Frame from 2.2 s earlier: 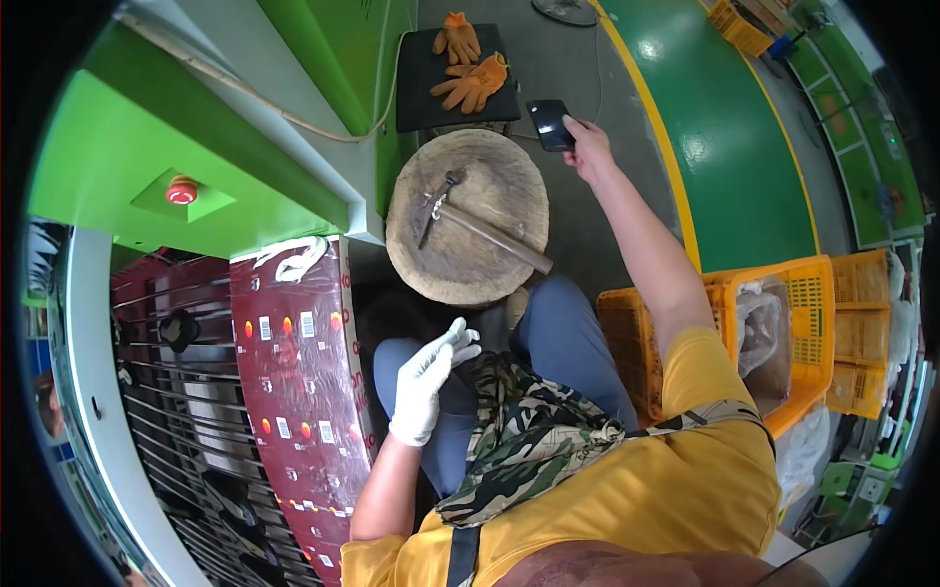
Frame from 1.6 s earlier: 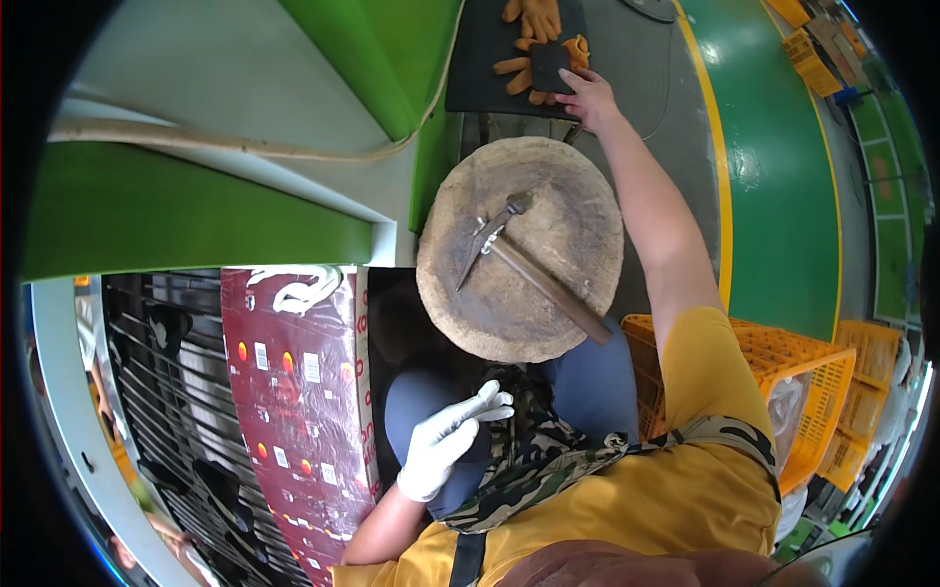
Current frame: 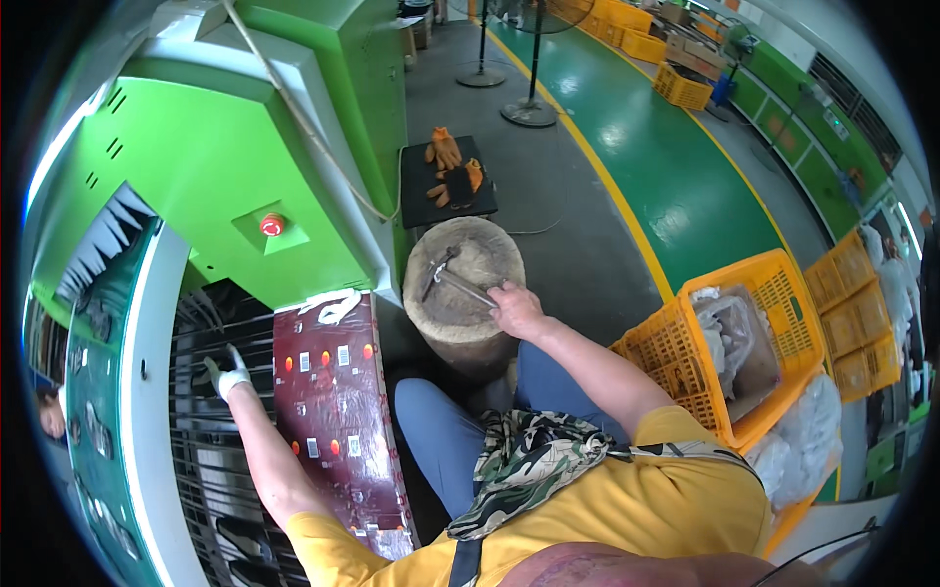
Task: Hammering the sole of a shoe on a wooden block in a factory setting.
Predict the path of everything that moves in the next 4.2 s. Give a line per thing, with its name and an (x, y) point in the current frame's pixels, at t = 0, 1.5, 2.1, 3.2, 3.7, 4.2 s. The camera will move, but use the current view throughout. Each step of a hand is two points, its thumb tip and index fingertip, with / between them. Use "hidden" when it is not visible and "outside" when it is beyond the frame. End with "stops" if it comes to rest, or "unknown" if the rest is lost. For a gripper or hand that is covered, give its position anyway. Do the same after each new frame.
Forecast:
wooden-handled hammer: (464, 286) (523, 303) (529, 299) (481, 200) (475, 174) (496, 197)
black shoe with white underside: (210, 370) (411, 290) (430, 264) (444, 260) (447, 252) (442, 247)
left hand: (203, 355)/(207, 352) (389, 314)/(381, 308) (421, 244)/(401, 217) (453, 235)/(438, 225) (455, 225)/(440, 217) (455, 242)/(432, 213)
right hand: (493, 311)/(493, 297) (518, 326)/(523, 330) (530, 328)/(534, 326) (530, 232)/(513, 185) (518, 222)/(503, 174) (523, 227)/(512, 188)

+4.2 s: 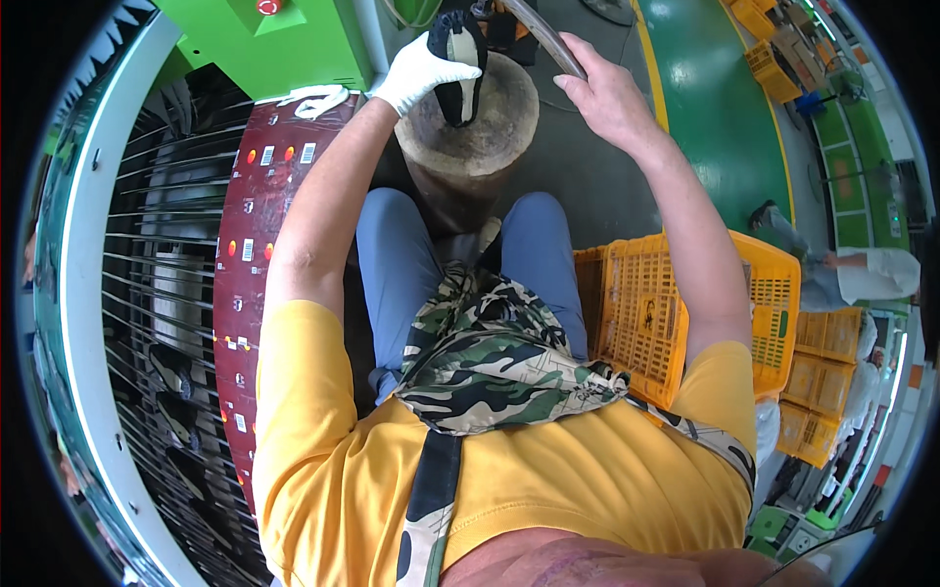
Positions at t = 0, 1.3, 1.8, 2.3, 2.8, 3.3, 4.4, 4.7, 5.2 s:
wooden-handled hammer: (542, 32) (517, 126) (506, 120) (515, 115) (532, 98) (538, 94) (530, 135) (545, 119) (530, 124)
black shoe with white underside: (458, 70) (467, 221) (468, 224) (466, 228) (469, 226) (472, 225) (470, 222) (472, 220) (463, 222)
left hand: (475, 70)/(461, 36) (469, 189)/(475, 192) (470, 194)/(475, 196) (471, 192)/(478, 194) (474, 192)/(479, 194) (475, 188)/(478, 189) (476, 191)/(479, 192) (477, 190)/(478, 190) (467, 189)/(471, 189)
right hand: (560, 76)/(563, 35) (548, 136)/(558, 129) (520, 164)/(531, 160) (529, 176)/(542, 172) (548, 151)/(561, 148) (555, 152)/(570, 149) (537, 187)/(555, 176) (535, 164)/(548, 160) (531, 178)/(546, 173)

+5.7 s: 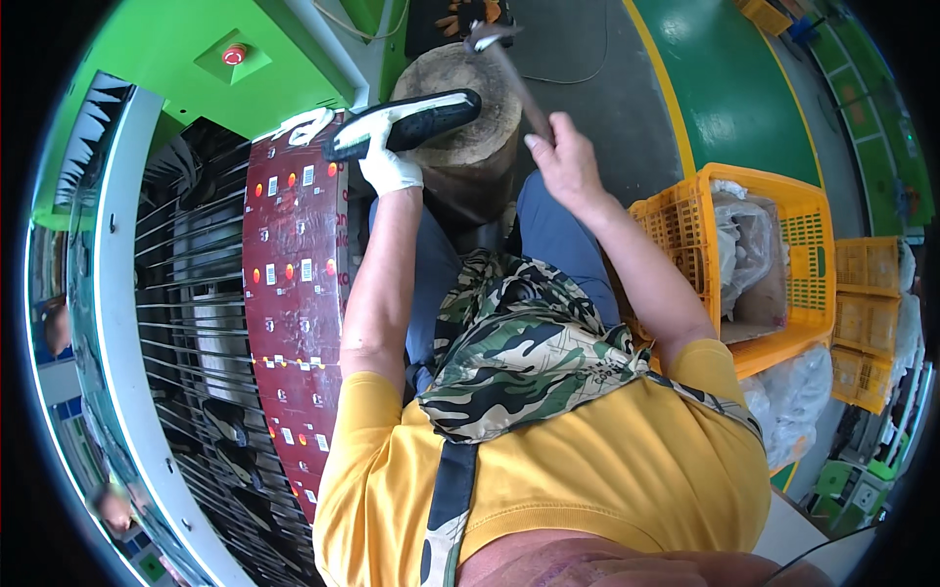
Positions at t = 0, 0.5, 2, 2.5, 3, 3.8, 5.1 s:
wooden-handled hammer: (517, 85) (504, 118) (500, 105) (510, 88) (544, 45) (525, 82) (517, 105)
black shoe with white underside: (402, 123) (424, 141) (449, 153) (446, 153) (441, 144) (444, 139) (382, 186)
left hand: (387, 122)/(374, 113) (363, 166)/(385, 144) (455, 193)/(461, 183) (456, 186)/(462, 176) (451, 173)/(458, 165) (454, 168)/(460, 159) (402, 208)/(411, 189)
right hand: (530, 135)/(546, 126) (519, 159)/(536, 154) (527, 144)/(539, 123) (524, 127)/(539, 111) (525, 98)/(541, 78) (524, 128)/(538, 117) (510, 140)/(520, 135)

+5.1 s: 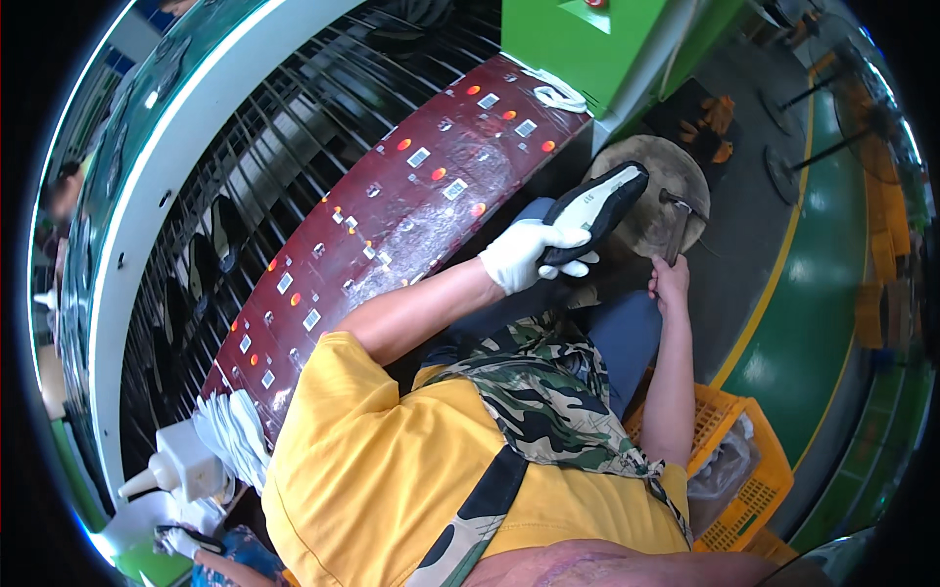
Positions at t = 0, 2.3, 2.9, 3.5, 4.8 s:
wooden-handled hammer: (677, 235) (728, 128) (670, 219) (672, 249) (758, 187)
black shoe with white underside: (593, 210) hidden (301, 132) stops
black shoe with white underside: hidden (383, 62) (505, 137) (632, 155) (674, 167)
left hand: (584, 236)/(591, 227) (366, 49)/(364, 46) (474, 155)/(496, 163) (625, 150)/(620, 133) (694, 158)/(694, 138)
right hand: (654, 254)/(661, 257) (769, 314)/(786, 296) (654, 257)/(673, 245) (659, 272)/(655, 276) (747, 237)/(776, 206)

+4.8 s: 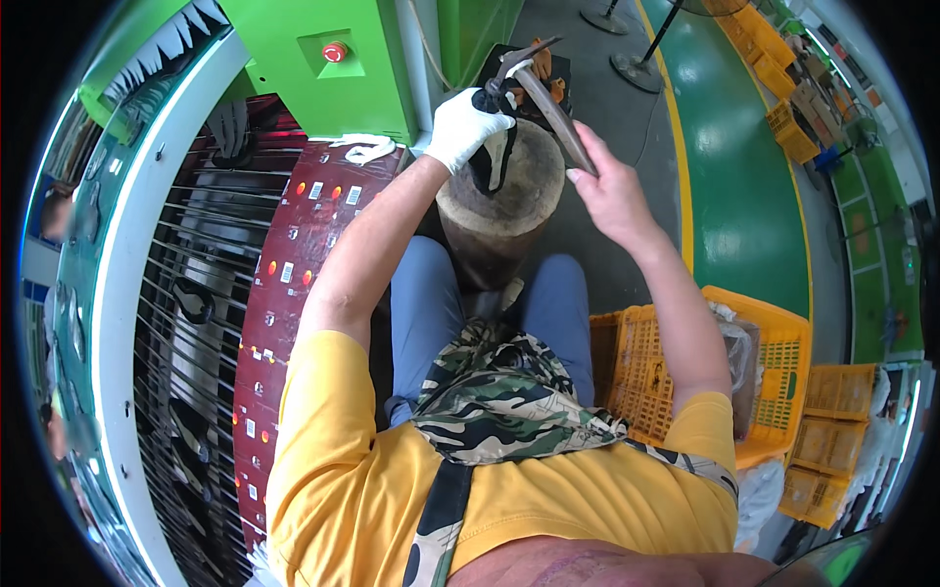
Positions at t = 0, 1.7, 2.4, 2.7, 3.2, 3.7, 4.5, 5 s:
wooden-handled hammer: (552, 112) (548, 186) (556, 162) (559, 151) (587, 134) (553, 192) (558, 169) (605, 162)
black shoe with white underside: (492, 142) (491, 274) (490, 273) (491, 274) (490, 270) (492, 271) (488, 270) (485, 202)
left hand: (504, 122)/(496, 104) (494, 244)/(502, 248) (495, 242)/(498, 246) (497, 243)/(501, 246) (496, 242)/(500, 244) (499, 241)/(501, 244) (497, 236)/(498, 238) (478, 182)/(470, 177)
right hand: (579, 161)/(590, 112) (552, 236)/(563, 235) (656, 111)/(650, 115) (566, 189)/(577, 200) (586, 166)/(587, 174) (573, 221)/(575, 228) (558, 220)/(563, 226) (599, 202)/(602, 213)

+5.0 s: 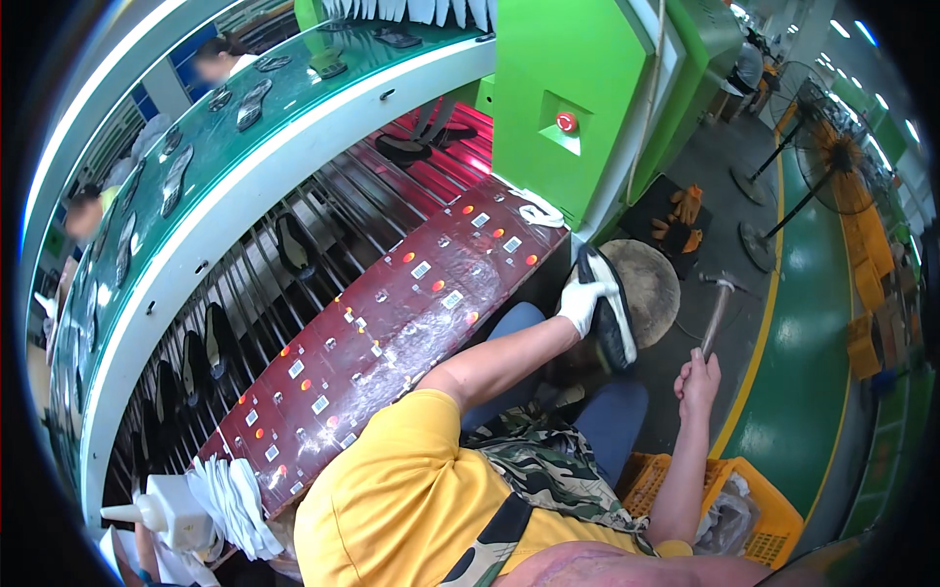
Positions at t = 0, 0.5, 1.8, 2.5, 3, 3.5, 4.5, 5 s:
wooden-handled hammer: (715, 318) (638, 334) (669, 330) (732, 309) (718, 327) (666, 320) (661, 331) (659, 331)
black shoe with white underside: (607, 307) (588, 290) (607, 333) (599, 323) (601, 320) (599, 323) (595, 326) (584, 335)
left hand: (611, 288)/(603, 280) (578, 289)/(580, 278) (589, 362)/(586, 355) (581, 347)/(581, 342) (578, 343)/(583, 336) (579, 344)/(582, 338) (580, 352)/(580, 343) (575, 348)/(579, 346)
right hand: (693, 349)/(691, 359) (629, 367)/(641, 369) (673, 352)/(686, 348) (700, 337)/(710, 337) (679, 348)/(688, 346) (650, 362)/(662, 362) (642, 375)/(649, 372) (640, 359)/(644, 357)

